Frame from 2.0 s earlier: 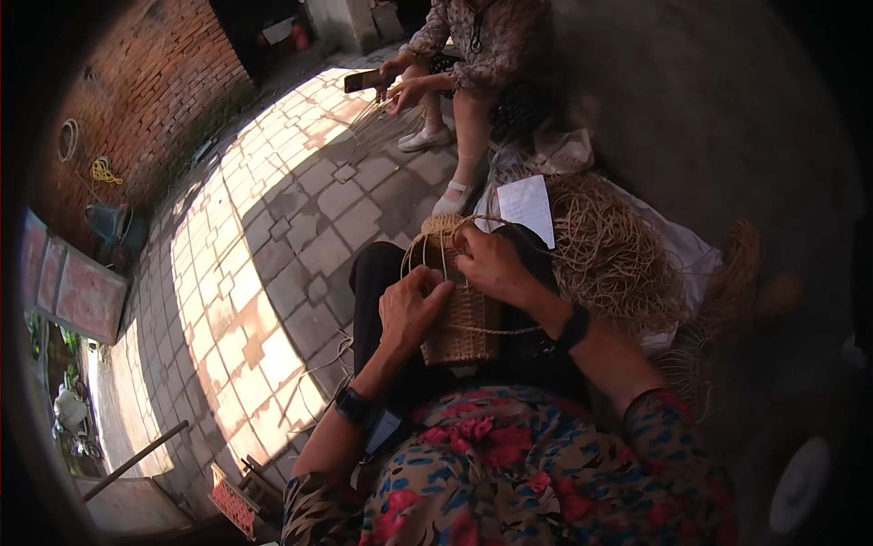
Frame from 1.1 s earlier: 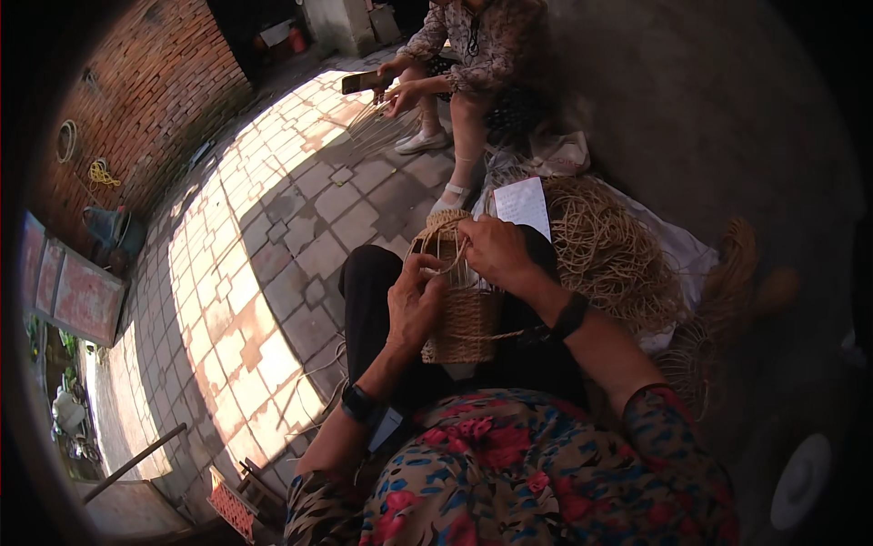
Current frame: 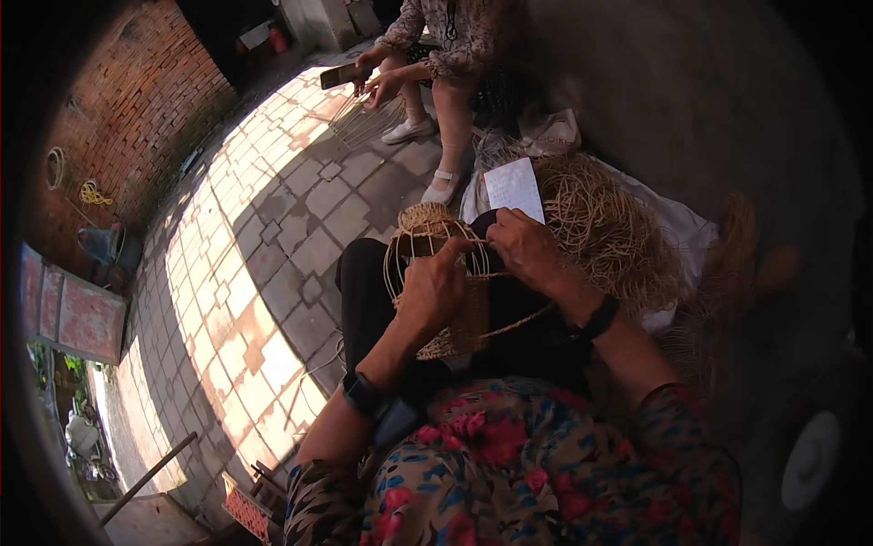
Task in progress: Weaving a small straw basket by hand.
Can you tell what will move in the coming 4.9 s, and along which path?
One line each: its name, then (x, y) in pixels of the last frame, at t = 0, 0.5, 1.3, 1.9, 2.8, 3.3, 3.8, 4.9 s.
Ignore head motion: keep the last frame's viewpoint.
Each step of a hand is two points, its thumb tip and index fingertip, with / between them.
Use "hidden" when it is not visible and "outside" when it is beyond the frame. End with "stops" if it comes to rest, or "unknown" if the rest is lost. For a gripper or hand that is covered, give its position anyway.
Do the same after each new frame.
small woven straw basket: (445, 289) (447, 283) (445, 285) (437, 287) (438, 288) (434, 263) (433, 265) (435, 281)
twisted straw weaving cord: (484, 243) (470, 245) (514, 225) (525, 241) (519, 279) (468, 248) (544, 291) (427, 239)
left hand: (456, 269)/(466, 249) (440, 268)/(438, 246) (418, 272)/(413, 264) (403, 281)/(394, 272) (421, 268)/(426, 256) (421, 261)/(430, 237) (419, 275)/(425, 256) (426, 295)/(427, 273)
right hand: (498, 239)/(502, 240) (472, 246)/(473, 237) (540, 224)/(542, 206) (610, 244)/(615, 232) (565, 241)/(564, 242) (474, 254)/(475, 247) (649, 137)/(648, 123) (431, 252)/(431, 236)

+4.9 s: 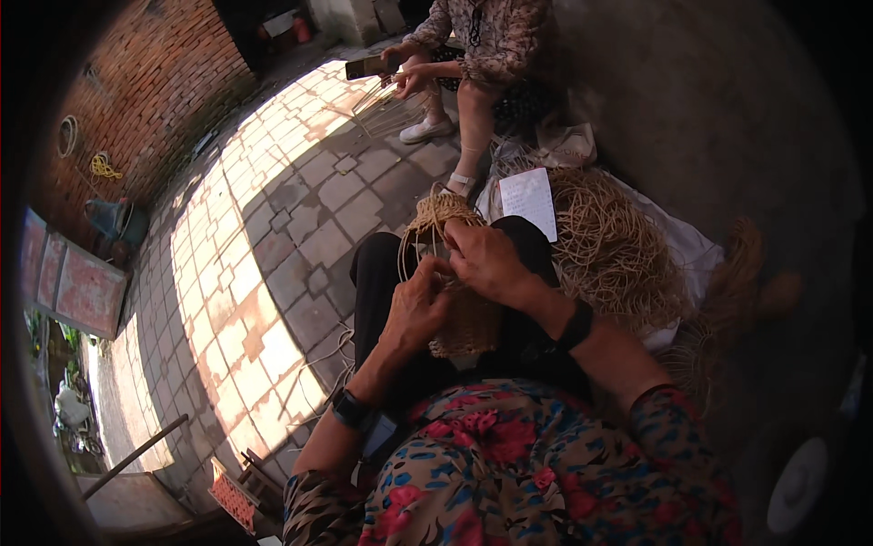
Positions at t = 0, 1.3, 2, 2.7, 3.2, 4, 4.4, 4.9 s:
twisted straw weaving cord: (447, 239) (513, 264) (486, 231) (501, 259) (485, 248) (556, 272) (525, 265) (522, 276)
left hand: (443, 294)/(446, 272) (445, 288)/(447, 278) (467, 275)/(473, 255) (438, 277)/(432, 270) (437, 276)/(437, 274) (422, 281)/(418, 281) (430, 274)/(431, 263) (448, 281)/(445, 270)
right hand: (451, 251)/(452, 236) (530, 268)/(527, 259) (489, 245)/(491, 242) (517, 268)/(519, 258) (498, 252)/(509, 245) (641, 256)/(649, 257) (524, 289)/(510, 294) (526, 271)/(517, 276)

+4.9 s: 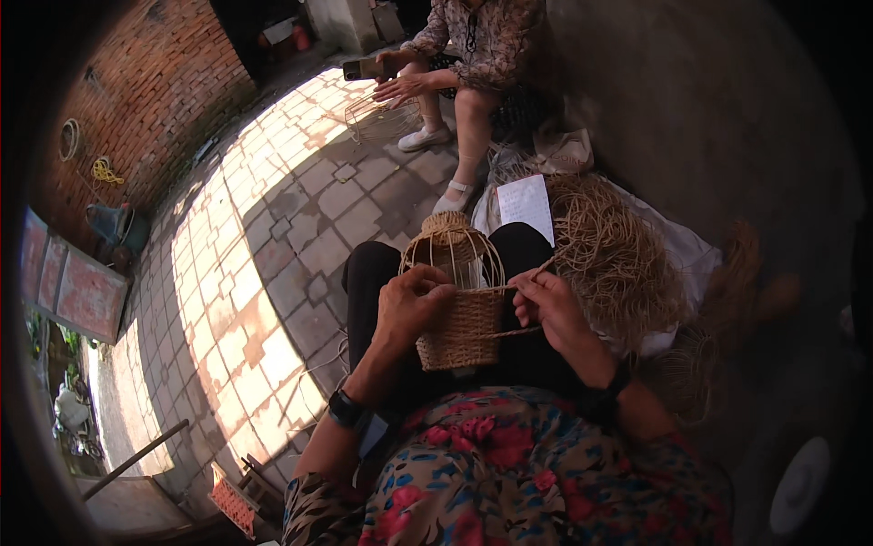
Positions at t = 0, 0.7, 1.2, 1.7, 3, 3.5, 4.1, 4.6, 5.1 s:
twisted straw weaving cord: (518, 284) (471, 211) (523, 279) (456, 243) (508, 283) (488, 221) (499, 266) (479, 253) (504, 272)
left hand: (446, 289)/(443, 278) (454, 295)/(438, 298) (471, 288)/(476, 274) (434, 289)/(437, 273) (426, 272)/(424, 266) (460, 273)/(458, 265) (442, 273)/(444, 262) (453, 273)/(458, 256) (437, 279)/(436, 263)
right hand: (522, 279)/(514, 284) (462, 268)/(464, 258) (536, 270)/(535, 272) (462, 251)/(463, 245) (527, 295)/(516, 310) (477, 229)/(474, 232) (511, 278)/(516, 276) (483, 246)/(485, 238) (524, 279)/(525, 267)

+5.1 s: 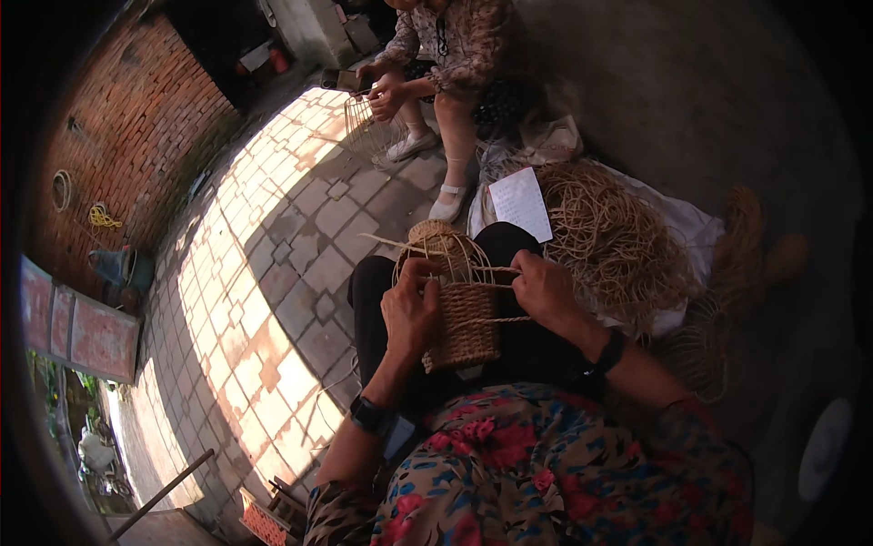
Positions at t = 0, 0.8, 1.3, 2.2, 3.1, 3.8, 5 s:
small woven straw basket: (453, 300) (454, 285) (446, 289) (446, 283) (454, 294) (450, 285) (445, 294)
twisted straw weaving cord: (502, 270) (498, 243) (446, 212) (529, 244) (484, 259) (495, 338) (456, 346)
left hand: (434, 286)/(431, 270) (445, 277)/(440, 275) (443, 285)/(432, 285) (464, 289)/(468, 271) (440, 286)/(430, 279) (443, 271)/(447, 257) (417, 296)/(410, 284)
right hand: (523, 275)/(522, 262) (510, 241)/(493, 247) (452, 248)/(450, 236) (582, 251)/(585, 265) (486, 269)/(488, 260) (516, 350)/(504, 332) (474, 359)/(471, 345)

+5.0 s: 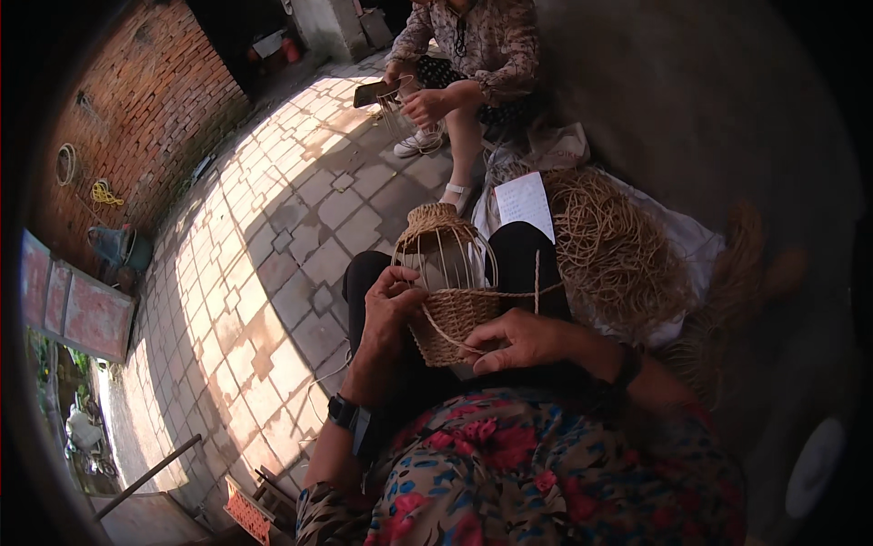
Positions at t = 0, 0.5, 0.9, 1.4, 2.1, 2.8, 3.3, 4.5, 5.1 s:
twisted straw weaving cord: (457, 343) (518, 284) (513, 272) (468, 229) (490, 252) (467, 249) (531, 263) (480, 259) (485, 262)
left hand: (421, 291)/(414, 278) (425, 299)/(422, 292) (456, 292)/(454, 291) (444, 299)/(440, 287) (461, 291)/(466, 275) (442, 290)/(437, 282) (434, 284)/(430, 274) stops
right hand: (475, 356)/(471, 343) (519, 278)/(506, 288) (521, 265)/(514, 265) (452, 276)/(450, 264) (499, 247)/(496, 248) (470, 257)/(470, 243) (553, 271)/(554, 257) (496, 267)/(499, 253) (495, 272)/(506, 272)

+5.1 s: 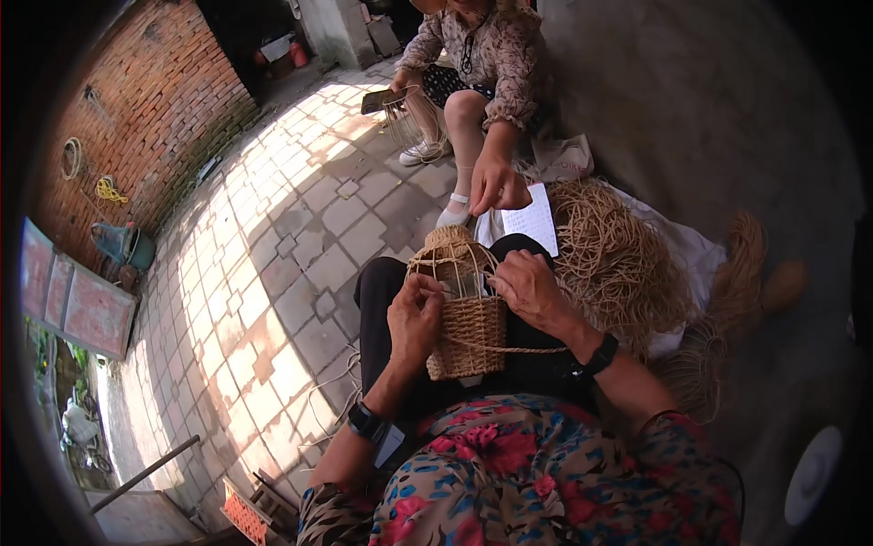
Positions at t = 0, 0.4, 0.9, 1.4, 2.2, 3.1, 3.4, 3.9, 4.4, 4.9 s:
twisted straw weaving cord: (486, 273) (533, 260) (553, 272) (530, 278) (514, 287) (483, 243) (486, 272) (492, 256) (476, 272) (554, 289)
left hand: (434, 293)/(433, 288) (431, 293)/(430, 291) (430, 294)/(430, 292) (429, 296)/(427, 293) (411, 303)/(407, 296) (463, 290)/(467, 278) (453, 292)/(451, 280) (470, 290)/(479, 274) (428, 290)/(424, 282) (430, 290)/(425, 280)
right hand: (495, 283)/(506, 282) (567, 272)/(574, 254) (636, 306)/(643, 308) (542, 284)/(550, 286) (530, 275)/(510, 277) (471, 267)/(477, 266) (488, 280)/(490, 268) (506, 255)/(506, 253) (484, 273)/(482, 260) (633, 271)/(631, 269)

